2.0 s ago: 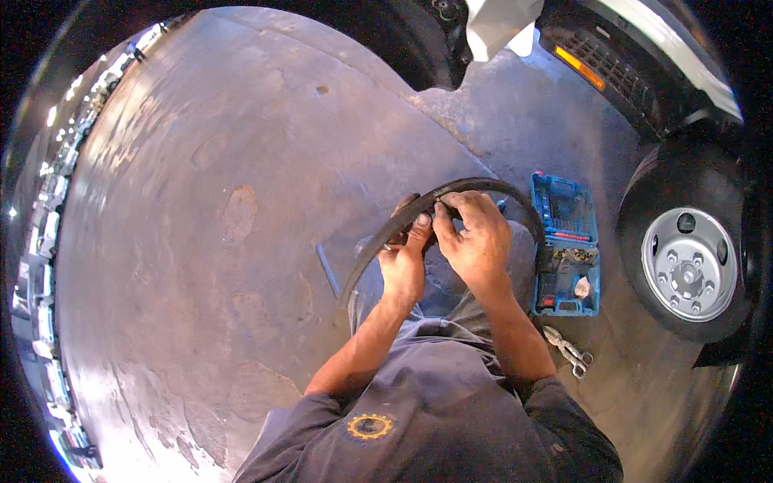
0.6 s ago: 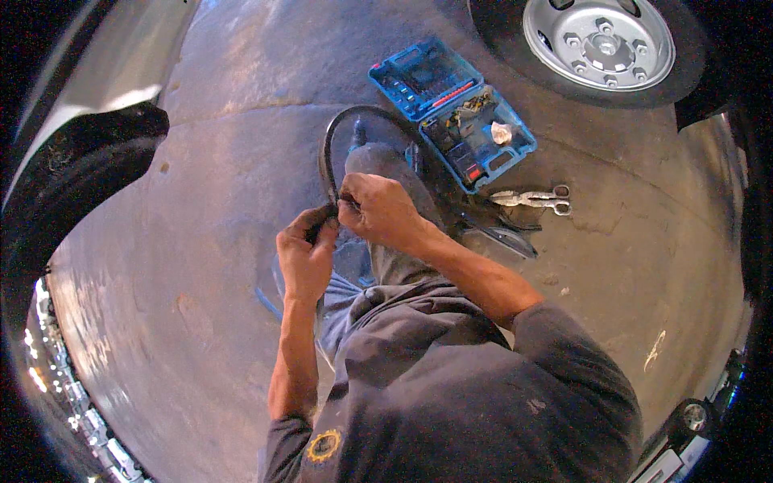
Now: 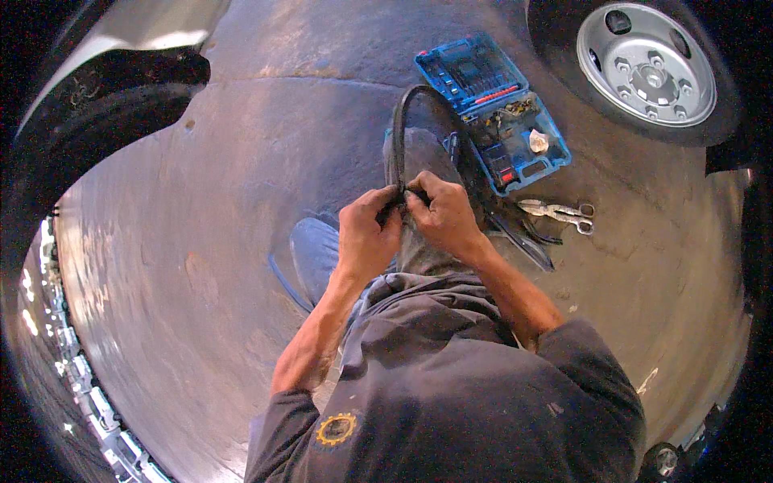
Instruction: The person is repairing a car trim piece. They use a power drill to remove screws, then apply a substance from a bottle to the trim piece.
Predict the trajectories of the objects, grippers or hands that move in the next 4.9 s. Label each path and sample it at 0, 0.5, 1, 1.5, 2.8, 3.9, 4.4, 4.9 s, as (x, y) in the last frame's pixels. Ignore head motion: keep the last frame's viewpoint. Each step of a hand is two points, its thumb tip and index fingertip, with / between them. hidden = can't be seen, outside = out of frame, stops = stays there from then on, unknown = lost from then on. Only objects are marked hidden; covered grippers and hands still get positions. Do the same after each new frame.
long black rubber trim strip: (400, 175) (402, 158) (377, 163) (354, 184) (327, 163) (191, 107) (187, 110) (188, 115)
left hand: (393, 209)/(398, 192) (390, 185)/(396, 168) (360, 191)/(370, 171) (338, 206)/(347, 192) (363, 242)/(350, 211) (138, 112)/(143, 115) (142, 115)/(146, 118) (138, 127)/(140, 130)
right hand: (409, 196)/(414, 193) (408, 195)/(402, 176) (404, 164)/(387, 138) (368, 191)/(357, 174) (362, 160)/(344, 133) (203, 122)/(206, 99) (206, 124)/(208, 96) (211, 127)/(216, 98)

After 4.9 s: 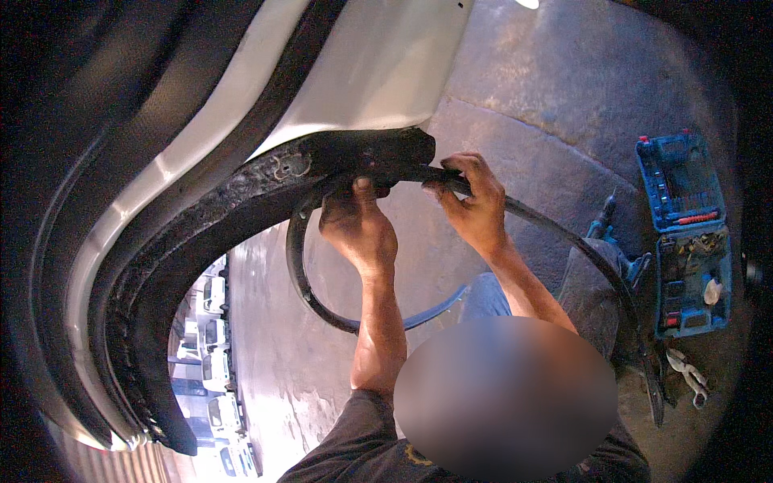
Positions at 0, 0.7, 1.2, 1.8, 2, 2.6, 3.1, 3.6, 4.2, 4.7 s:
long black rubber trim strip: (413, 174) (416, 179) (411, 180) (415, 176) (408, 182) (404, 184) (401, 185) (398, 190) (393, 193) (391, 197)
teal cordless power drill: (603, 229) (603, 229) (603, 229) (638, 205) (639, 215) (566, 160) (566, 160) (558, 150) (556, 135) (560, 137)
left hand: (360, 175)/(362, 172) (355, 180)/(357, 175) (358, 182)/(361, 181) (353, 182)/(349, 177) (354, 189)/(342, 184) (349, 191)/(344, 188) (349, 191)/(341, 189) (399, 196)/(376, 186) (395, 194)/(391, 184) (392, 199)/(382, 188)
right hand: (434, 187)/(444, 162) (557, 233)/(563, 227) (608, 258)/(612, 234) (627, 229)/(627, 188) (613, 238)/(606, 198) (566, 199)/(552, 169) (567, 204)/(553, 173) (559, 185)/(537, 161) (559, 181)/(535, 152) (566, 183)/(536, 159)

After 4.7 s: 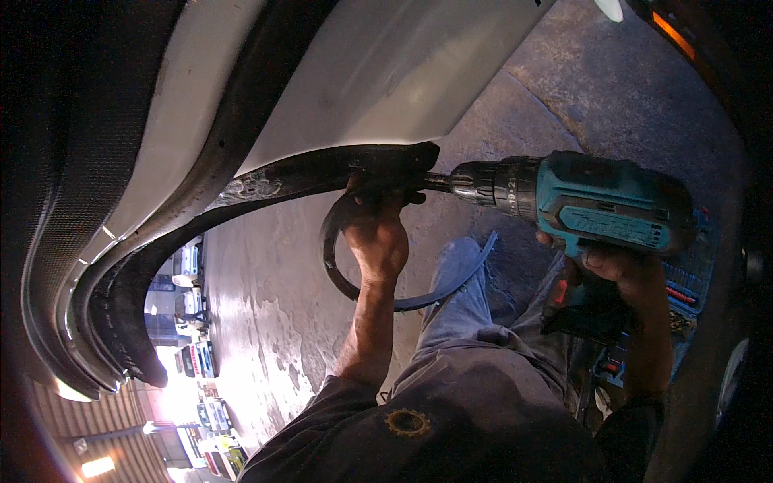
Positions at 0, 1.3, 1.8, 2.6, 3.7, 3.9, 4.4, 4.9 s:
long black rubber trim strip: (396, 181) (391, 185) (392, 185) (389, 184) (453, 221) (463, 215) (479, 213) (456, 212)
teal cordless power drill: (598, 213) (579, 199) (571, 195) (555, 195) (415, 301) (406, 295) (412, 296) (582, 329)
left hand: (397, 185)/(388, 166) (400, 184)/(399, 169) (402, 186)/(400, 167) (403, 184)/(398, 166) (460, 229)/(467, 229) (471, 227)/(478, 230) (486, 221)/(491, 220) (454, 219)/(458, 213)
right hand: (579, 259)/(562, 211) (566, 249)/(550, 213) (560, 251)/(548, 217) (556, 253)/(539, 215) (513, 316)/(518, 283) (517, 302)/(518, 275) (538, 308)/(538, 277) (610, 363)/(635, 326)

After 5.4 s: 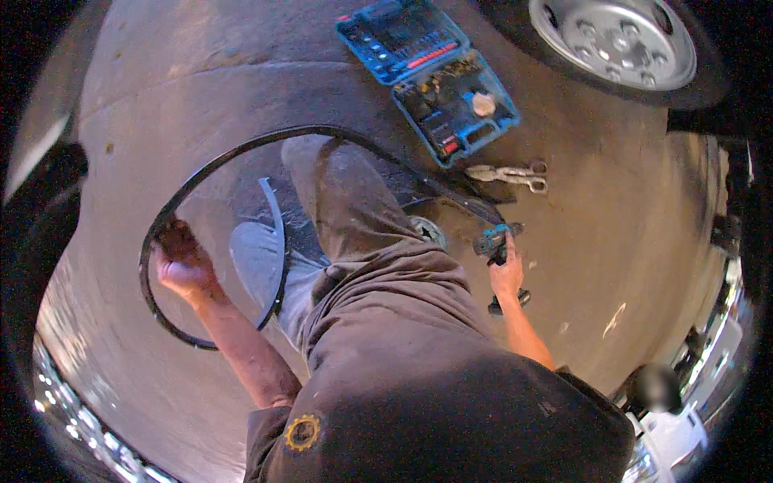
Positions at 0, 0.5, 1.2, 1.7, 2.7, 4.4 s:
long black rubber trim strip: (217, 163) (205, 135) (199, 162) (189, 161) (179, 198) (181, 203)
teal cordless power drill: (495, 246) (478, 251) (469, 265) (469, 265) hidden hidden
left hand: (155, 241)/(160, 220) (132, 222)/(137, 195) (153, 225)/(155, 208) (161, 219)/(157, 204) (181, 201)/(180, 190) (198, 199)/(211, 191)
right hand: (491, 263)/(507, 232) (473, 253)/(489, 238) (412, 195)/(405, 191) (411, 183)/(406, 174) (189, 182)/(182, 182) (193, 206)/(187, 202)

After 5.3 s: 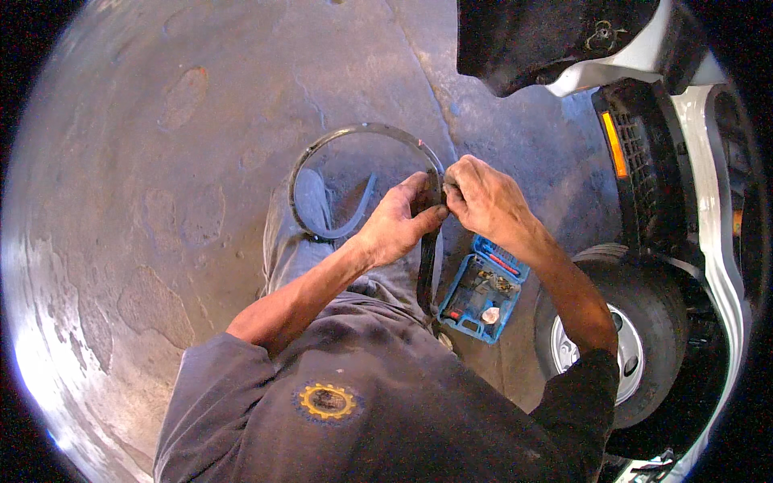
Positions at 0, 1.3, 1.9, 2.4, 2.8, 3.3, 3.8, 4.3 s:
long black rubber trim strip: (437, 171) (463, 181) (494, 209) (481, 207) (493, 212) (475, 220) (474, 205) (471, 201)
left hand: (447, 212)/(446, 199) (464, 238)/(463, 227) (487, 225)/(491, 219) (486, 237)/(485, 236) (488, 228)/(493, 229) (470, 242)/(472, 239) (470, 217)/(470, 215) (466, 220)/(467, 212)
right hand: (448, 189)/(455, 176) (475, 146)/(488, 141) (509, 223)/(510, 202) (501, 223)/(498, 212) (507, 223)/(510, 214) (485, 229)/(491, 222) (492, 216)/(488, 196) (483, 210)/(488, 201)

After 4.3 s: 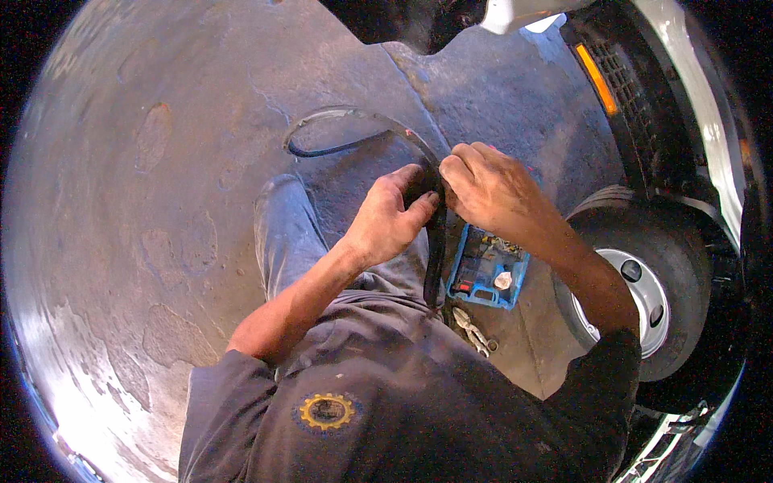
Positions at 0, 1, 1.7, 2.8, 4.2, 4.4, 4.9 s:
long black rubber trim strip: (437, 179) (428, 152) (413, 181) (446, 206) (412, 234) (399, 250) (414, 243)
left hand: (436, 201)/(437, 191) (427, 170)/(427, 169) (406, 170)/(418, 179) (441, 195)/(446, 196) (395, 244)/(403, 236) (383, 259)/(387, 250) (411, 250)/(400, 250)
right hand: (452, 186)/(455, 176) (444, 185)/(453, 153) (429, 197)/(440, 181) (427, 235)/(443, 223) (430, 238)/(421, 223) (416, 251)/(408, 240) (428, 251)/(428, 236)

